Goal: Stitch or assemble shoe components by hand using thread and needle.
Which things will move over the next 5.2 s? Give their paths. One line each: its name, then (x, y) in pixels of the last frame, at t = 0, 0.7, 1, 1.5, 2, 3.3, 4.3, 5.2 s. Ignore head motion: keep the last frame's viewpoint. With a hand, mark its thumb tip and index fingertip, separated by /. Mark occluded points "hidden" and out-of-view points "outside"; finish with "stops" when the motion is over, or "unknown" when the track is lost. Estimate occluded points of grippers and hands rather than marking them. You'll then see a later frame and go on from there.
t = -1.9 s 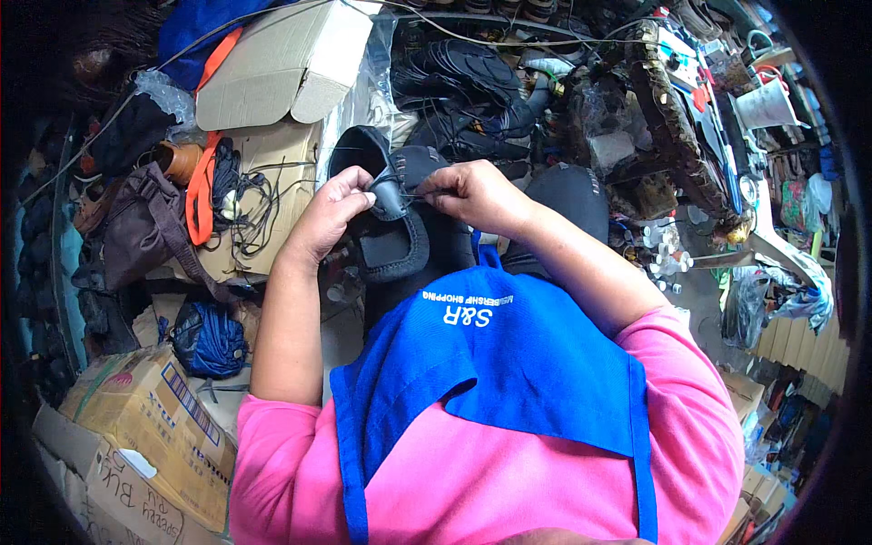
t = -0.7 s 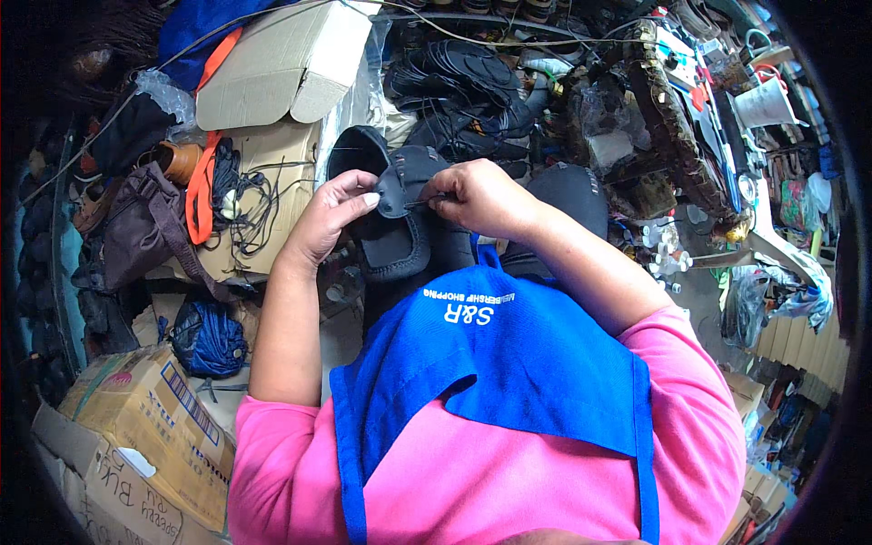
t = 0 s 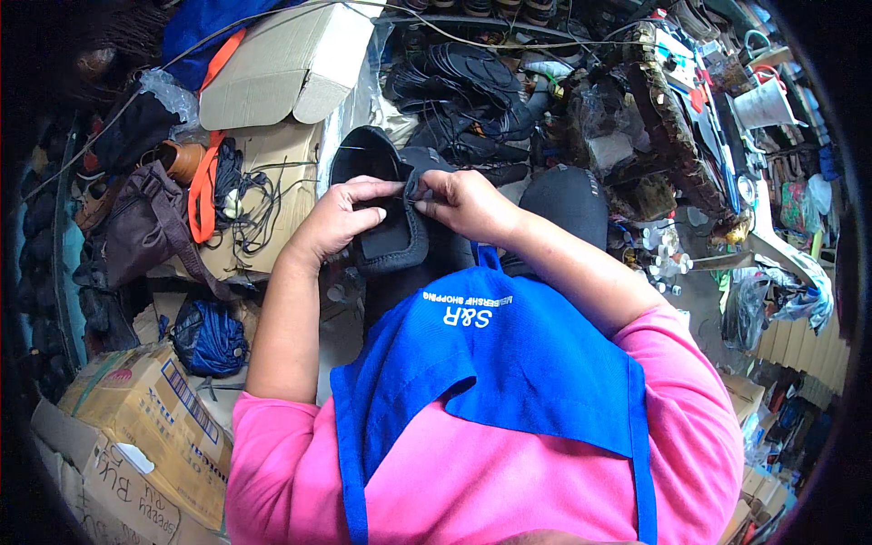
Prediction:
black leather moccasin upper: (383, 202) (398, 197) (409, 188) (479, 166) (547, 229) (538, 228) stops
black thread with needles: (405, 193) (418, 195) (381, 159) (459, 135) (542, 203) (600, 232) (539, 210) (539, 223)
left hand: (383, 219)/(400, 192) (414, 207)/(416, 190) (416, 202)/(413, 193) (446, 194)/(452, 191) (460, 189)/(476, 178) (621, 166)/(623, 154) (502, 159)/(490, 155) (465, 175)/(460, 165)
right hand: (424, 211)/(421, 199) (438, 205)/(443, 189) (430, 223)/(427, 174) (497, 215)/(508, 191) (543, 227)/(545, 194) (622, 230)/(608, 219) (620, 211)/(606, 219) (605, 257)/(607, 236)

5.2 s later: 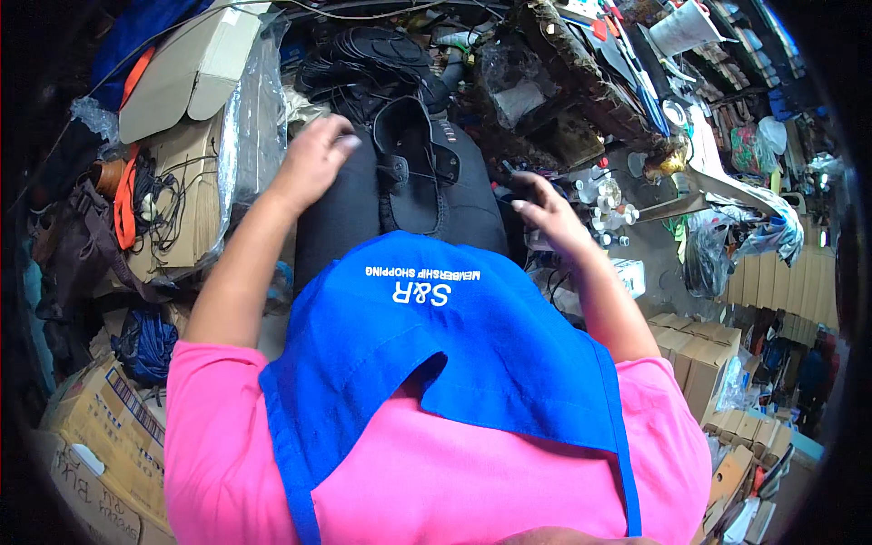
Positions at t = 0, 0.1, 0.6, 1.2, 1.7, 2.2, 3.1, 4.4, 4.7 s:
black thread with needles: (436, 177) (444, 180) (458, 145) (469, 108) (460, 113) (422, 92) (386, 156) (411, 168) (416, 170)
blue-handled scissors: (643, 102) (643, 102) (643, 102) (643, 102) (643, 102) (643, 102) hidden (671, 112) (510, 235)
left hand: (349, 141)/(345, 133) (333, 120)/(344, 109) (465, 98)/(479, 81) (449, 130)/(455, 130) (403, 65)/(419, 66) (379, 56)/(393, 60) (371, 137)/(377, 130) unknown
right hand: (518, 203)/(521, 183) (542, 179)/(536, 150) (461, 142)/(449, 128) (489, 98)/(498, 89) (477, 85)/(481, 86) (474, 101)/(470, 98) (593, 113)/(596, 95) (669, 151)/(652, 136) (529, 270)/(509, 249)

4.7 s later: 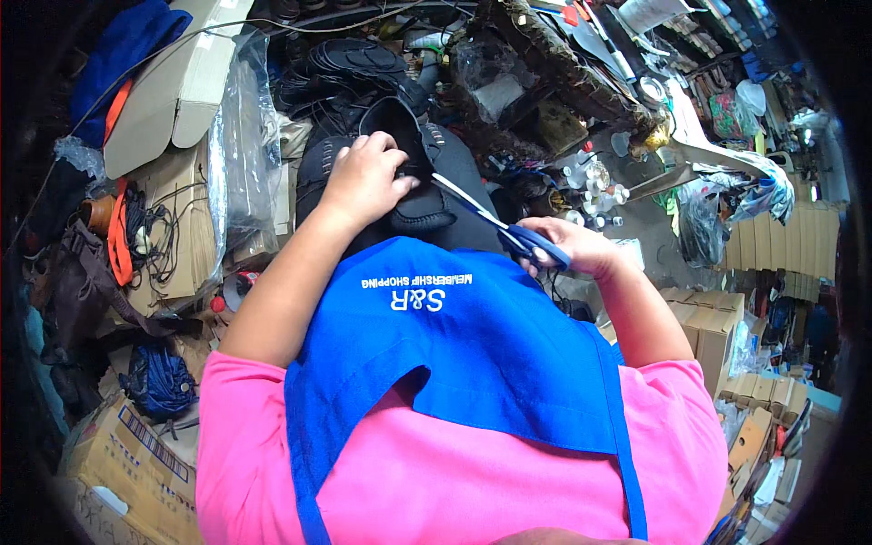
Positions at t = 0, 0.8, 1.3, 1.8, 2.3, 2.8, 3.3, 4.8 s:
black leather moccasin upper: (409, 166) (400, 167) (398, 172) (398, 172) (398, 172) (398, 172) (395, 168) (495, 258)
black thread with needles: (406, 174) (389, 174) (229, 177) (137, 275) (97, 212) (143, 265) (157, 243) hidden
blue-handled scissors: (507, 228) (459, 210) (480, 184) (596, 84) (614, 42) (620, 60) (620, 60) hidden
left hand: (407, 177)/(403, 160) (409, 202)/(402, 197) (194, 172)/(191, 159) (140, 268)/(136, 267) (97, 223)/(94, 220) (141, 278)/(131, 268) (174, 288)/(161, 273) (284, 202)/(289, 186)
right hand: (530, 260)/(507, 242) (474, 230)/(480, 229) (523, 219)/(496, 193) (604, 104)/(585, 91) (617, 59)/(626, 56) (519, 71)/(519, 43) (418, 92)/(411, 88) (509, 271)/(515, 274)

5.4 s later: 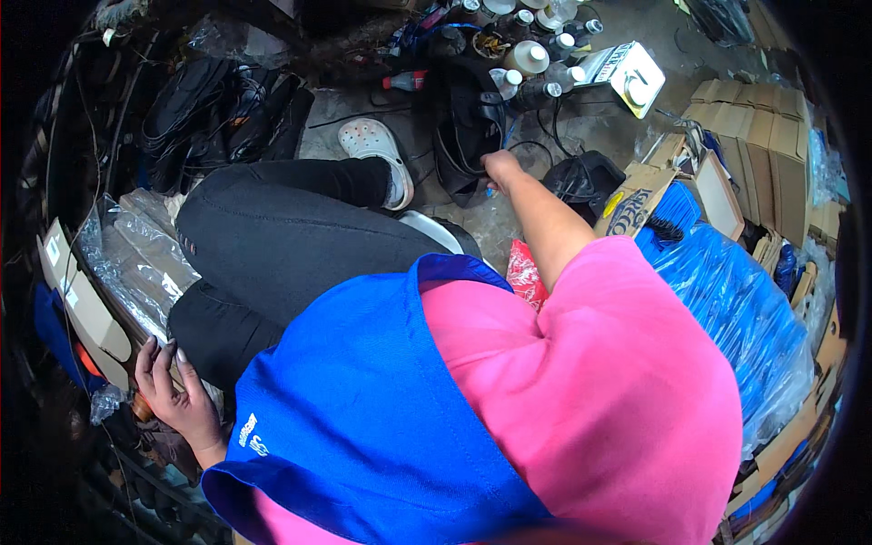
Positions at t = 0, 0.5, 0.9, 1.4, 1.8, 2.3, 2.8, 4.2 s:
black leather moccasin upper: (467, 140) (469, 139) (466, 141) (467, 139) (457, 144) (458, 122) (411, 166) (411, 166)
black leather shoe upper with loose flaps: hidden hidden hidden hidden hidden hidden (190, 291) (305, 140)
right hand: (480, 158)/(480, 166) (490, 150)/(509, 144) (483, 147)/(495, 142) (475, 177)/(490, 172) (478, 182)/(484, 182) (490, 148)/(510, 139) (482, 91)/(493, 103) (281, 112)/(277, 81)

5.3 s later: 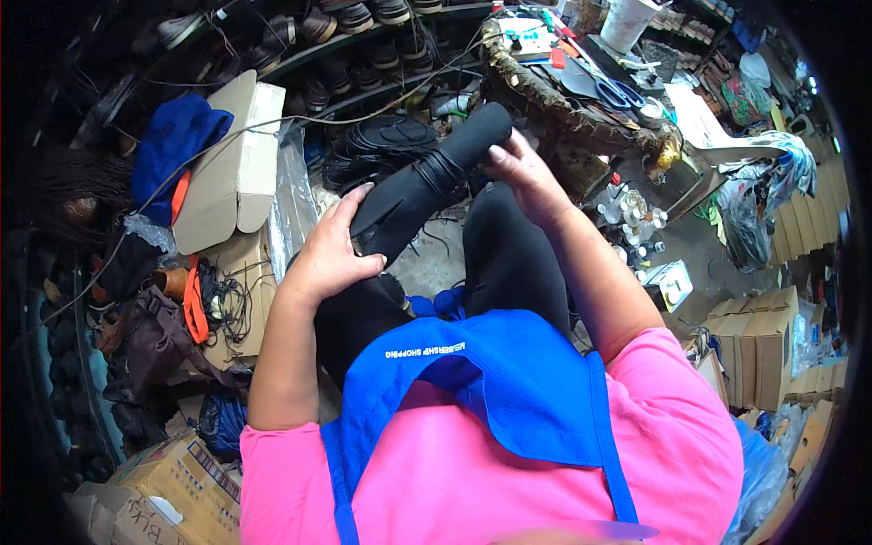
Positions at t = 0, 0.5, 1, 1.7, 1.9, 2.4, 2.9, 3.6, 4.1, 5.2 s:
black leather shoe upper with loose flaps: (425, 184) (399, 251) (354, 251) (480, 240) (468, 240) (477, 243) (473, 245) (482, 242) (473, 242) (447, 255)
long black thread with needles: (436, 173) (406, 252) (391, 255) (526, 278) (559, 303) (559, 303) (531, 267) (502, 254) (517, 269) (479, 313)
left hand: (378, 260)/(367, 187) (322, 292)/(327, 225) (314, 284)/(293, 258) (470, 277)/(462, 272) (541, 289)/(537, 285) (466, 219)/(461, 202) (468, 200)/(471, 193) (467, 296)/(481, 227) (480, 307)/(455, 237) (447, 352)/(436, 336)
right hand: (492, 150)/(484, 130) (532, 196)/(538, 210) (783, 211)/(774, 213) (626, 254)/(637, 231) (509, 211)/(527, 192) (534, 240)/(536, 201) (519, 235)/(519, 242) (501, 222)/(512, 230) (480, 229)/(500, 228) (504, 285)/(505, 268)

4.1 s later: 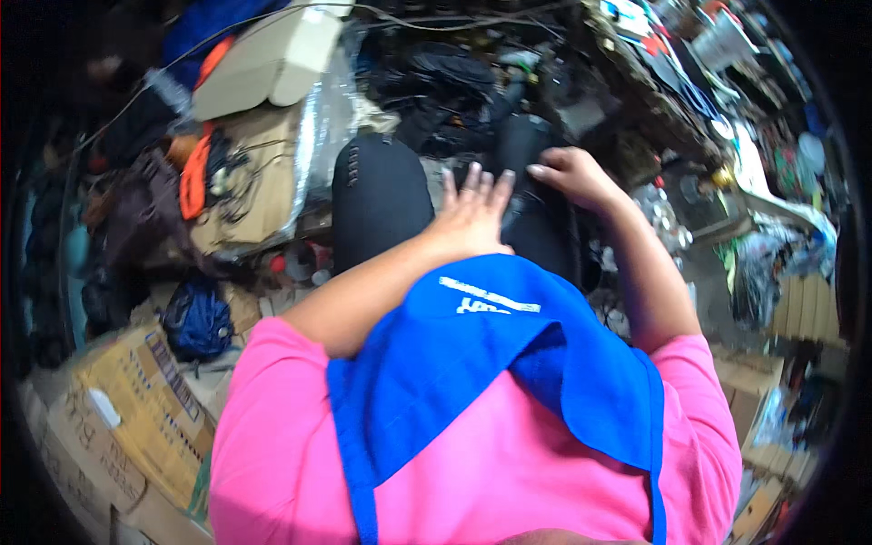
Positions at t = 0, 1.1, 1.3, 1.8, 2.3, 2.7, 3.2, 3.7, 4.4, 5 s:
black leather shoe upper with loose flaps: (518, 184) (489, 187) stops
long black thread with needles: (570, 218) (534, 244) (553, 251) (579, 247) (509, 208) (507, 223) (581, 222) (509, 206) (505, 207) (490, 202)
left hand: (507, 252)/(503, 171) (480, 280)/(473, 259) (409, 252)/(383, 227) (121, 160)/(134, 172) (272, 169)/(272, 137) (444, 173)/(459, 166) (400, 133)/(394, 131) (352, 237)/(351, 222) (382, 219)/(380, 209) (406, 205)/(404, 194)
right hand: (531, 172)/(549, 178) (541, 235)/(546, 219) (593, 214)/(599, 200) (657, 238)/(663, 233) (632, 276)/(622, 254) (538, 220)/(536, 198) (649, 169)/(643, 167) (623, 256)/(630, 248) (578, 240)/(576, 223) (544, 216)/(535, 200)

